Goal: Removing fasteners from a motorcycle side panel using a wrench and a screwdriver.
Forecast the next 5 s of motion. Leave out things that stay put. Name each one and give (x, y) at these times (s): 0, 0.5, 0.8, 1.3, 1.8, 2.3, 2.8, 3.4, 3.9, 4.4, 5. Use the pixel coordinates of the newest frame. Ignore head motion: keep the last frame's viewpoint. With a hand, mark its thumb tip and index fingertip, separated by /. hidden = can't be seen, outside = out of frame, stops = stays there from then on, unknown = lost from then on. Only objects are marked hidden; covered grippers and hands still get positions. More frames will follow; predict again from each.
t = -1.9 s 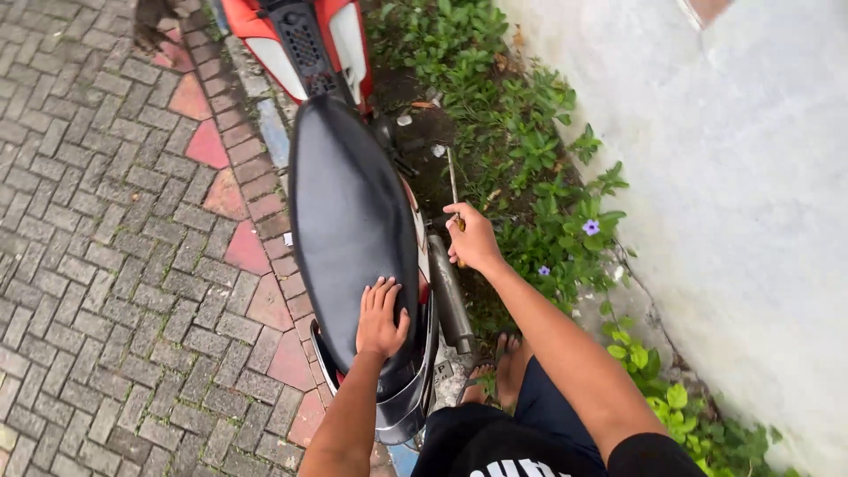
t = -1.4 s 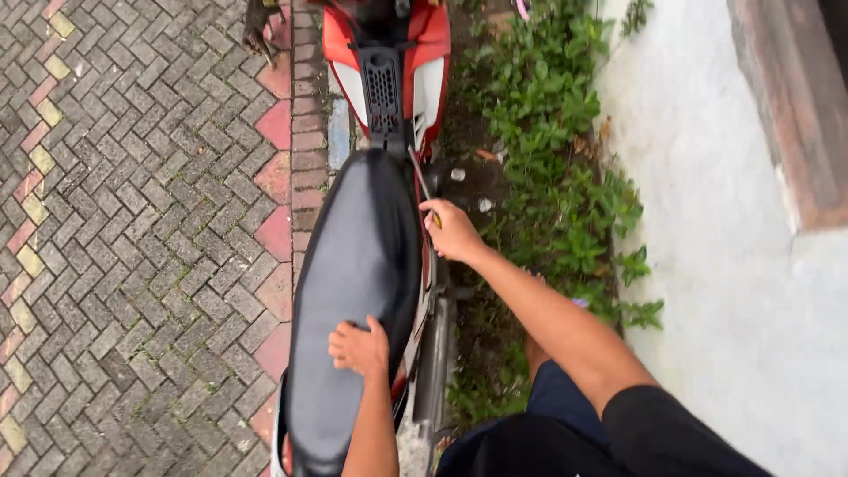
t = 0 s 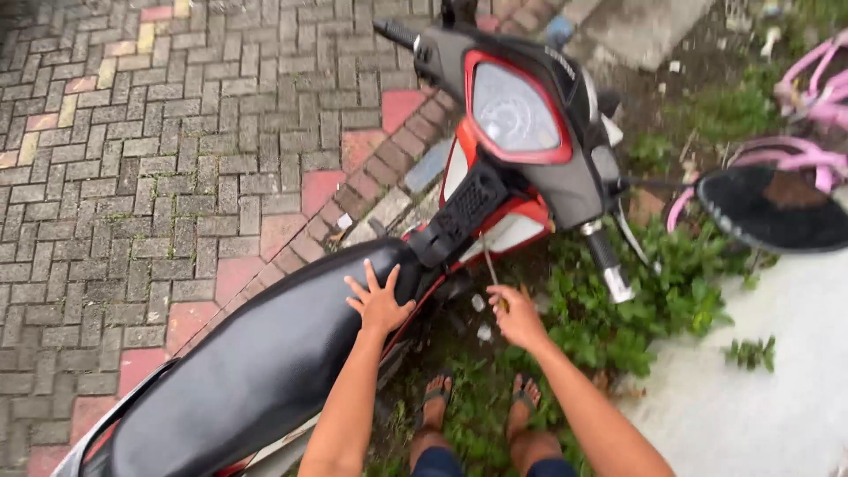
yellow-handled screwdriver: (496, 282) (487, 260) (466, 251) (509, 272) (500, 282) (501, 293) (473, 313) stops
left hand: (409, 310)/(392, 273) (413, 275)/(395, 256) (416, 276)/(394, 266) (417, 281)/(396, 277) (464, 261)/(448, 235) (461, 245)/(455, 230) (461, 253)/(453, 231) (457, 254)/(446, 237) (441, 271)/(442, 258) stops
right hand: (494, 311)/(486, 296) (497, 282)/(486, 272) (472, 267)/(463, 260) (513, 285)/(511, 271) (506, 296)/(501, 278) (509, 309)/(502, 291) (483, 324)/(473, 310) (483, 325)/(475, 311) (477, 326)/(473, 311) stops

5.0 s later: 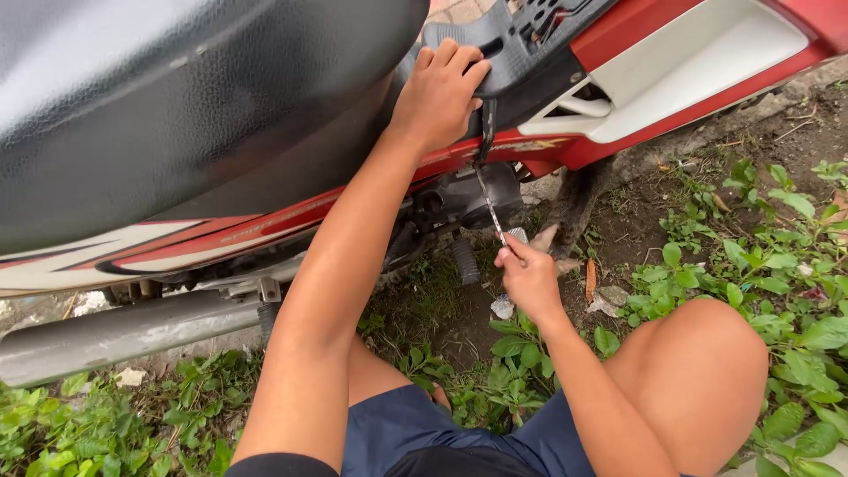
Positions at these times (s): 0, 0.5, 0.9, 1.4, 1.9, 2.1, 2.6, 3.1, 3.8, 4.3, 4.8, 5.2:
left hand: (477, 101)/(485, 70) (476, 101)/(484, 70) (476, 101)/(484, 71) (474, 100)/(483, 70) (475, 102)/(485, 70) (476, 101)/(485, 69) (487, 120)/(483, 67) (485, 111)/(483, 66) stops
right hand: (501, 254)/(500, 233) (527, 251)/(505, 234) (502, 256)/(507, 231) (511, 257)/(509, 252) (505, 250)/(487, 237) (506, 254)/(508, 234) (504, 261)/(489, 239) (526, 250)/(506, 247) (507, 260)/(493, 243) (498, 264)/(495, 239) (500, 255)/(502, 230) (519, 256)/(505, 241)

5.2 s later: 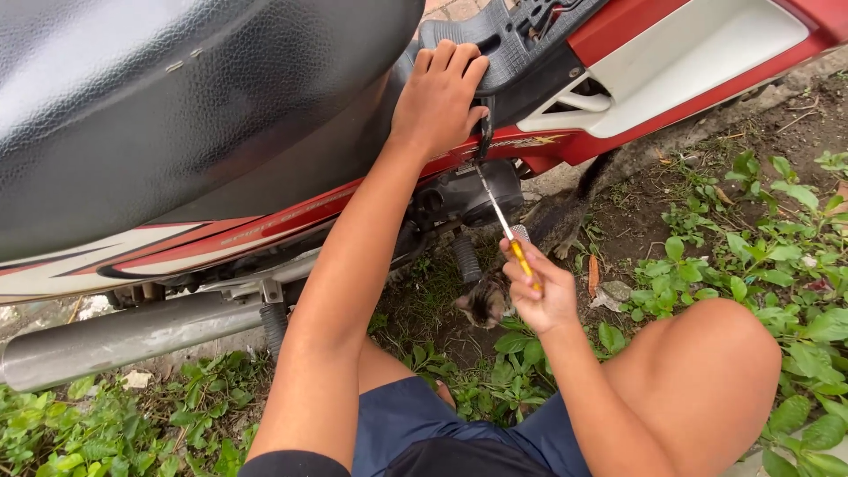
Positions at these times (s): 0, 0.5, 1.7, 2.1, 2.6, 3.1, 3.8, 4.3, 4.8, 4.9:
left hand: (486, 109)/(480, 67) (485, 110)/(479, 66) (485, 112)/(480, 66) (486, 110)/(482, 65) (475, 151)/(511, 71) (479, 150)/(526, 85) (480, 148)/(525, 80) (481, 148)/(525, 79) (482, 147)/(524, 74) (489, 135)/(514, 69)
right hand: (523, 255)/(508, 240) (504, 253)/(512, 236) (514, 260)/(521, 241) (506, 260)/(488, 261) (510, 255)/(487, 253) (509, 259)/(513, 248) (511, 259)/(510, 252) (515, 256)/(519, 253) (508, 257)/(495, 247) (508, 256)/(495, 244)

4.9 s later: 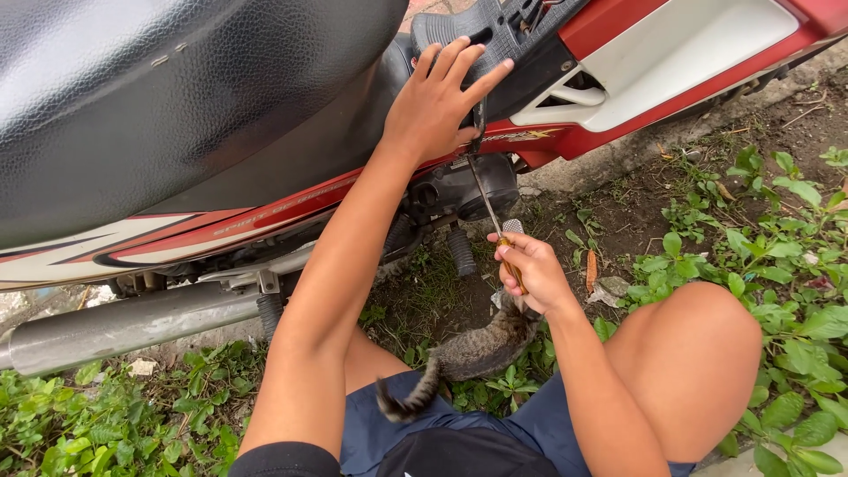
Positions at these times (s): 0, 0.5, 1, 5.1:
tabby kitten: (485, 348) (515, 353) (604, 292) (730, 224)
left hand: (482, 128)/(505, 62) (548, 315)/(518, 310) (591, 322)/(567, 316) outside
right hand: (500, 249)/(488, 238) (514, 249)/(504, 238) (501, 245)/(491, 241) (478, 263)/(494, 248)

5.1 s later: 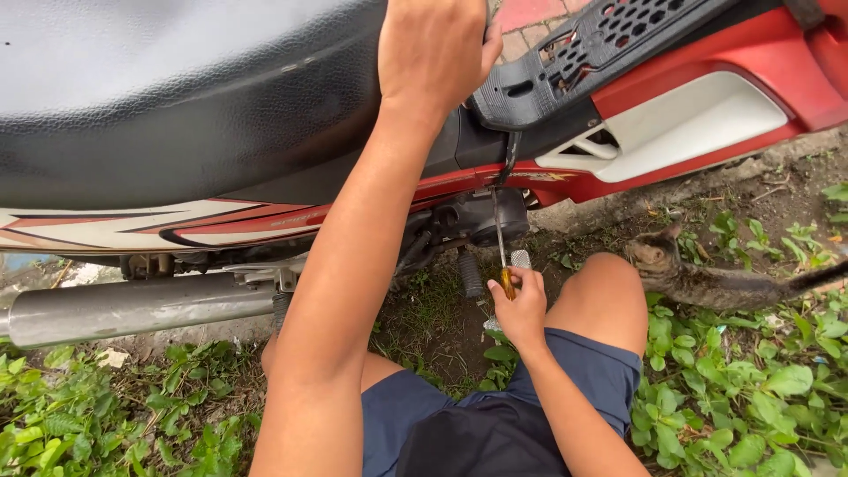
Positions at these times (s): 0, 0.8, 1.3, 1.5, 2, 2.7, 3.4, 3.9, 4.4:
yellow-handled screwdriver: (502, 252) (511, 247) (514, 247) (520, 250) (563, 282) (641, 301) (704, 316) (622, 247) (624, 276)
right hand: (494, 281)/(508, 268) (517, 277)/(512, 268) (520, 271)/(517, 259) (522, 271)/(530, 259) (581, 307)/(580, 290) (692, 283)/(689, 293) (714, 322)/(710, 327) (635, 254)/(629, 248) (630, 283)/(631, 284)

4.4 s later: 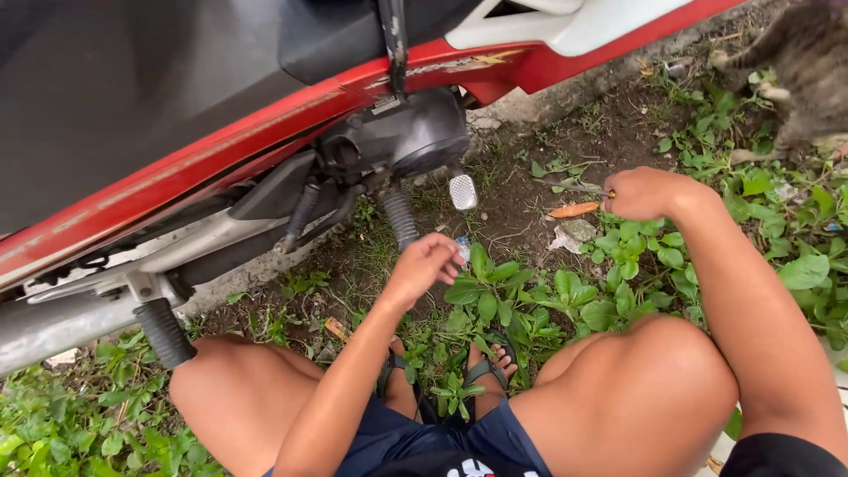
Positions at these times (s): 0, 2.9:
yellow-handled screwdriver: (599, 192) (566, 74)
right hand: (606, 203)/(608, 199) (544, 66)/(545, 70)

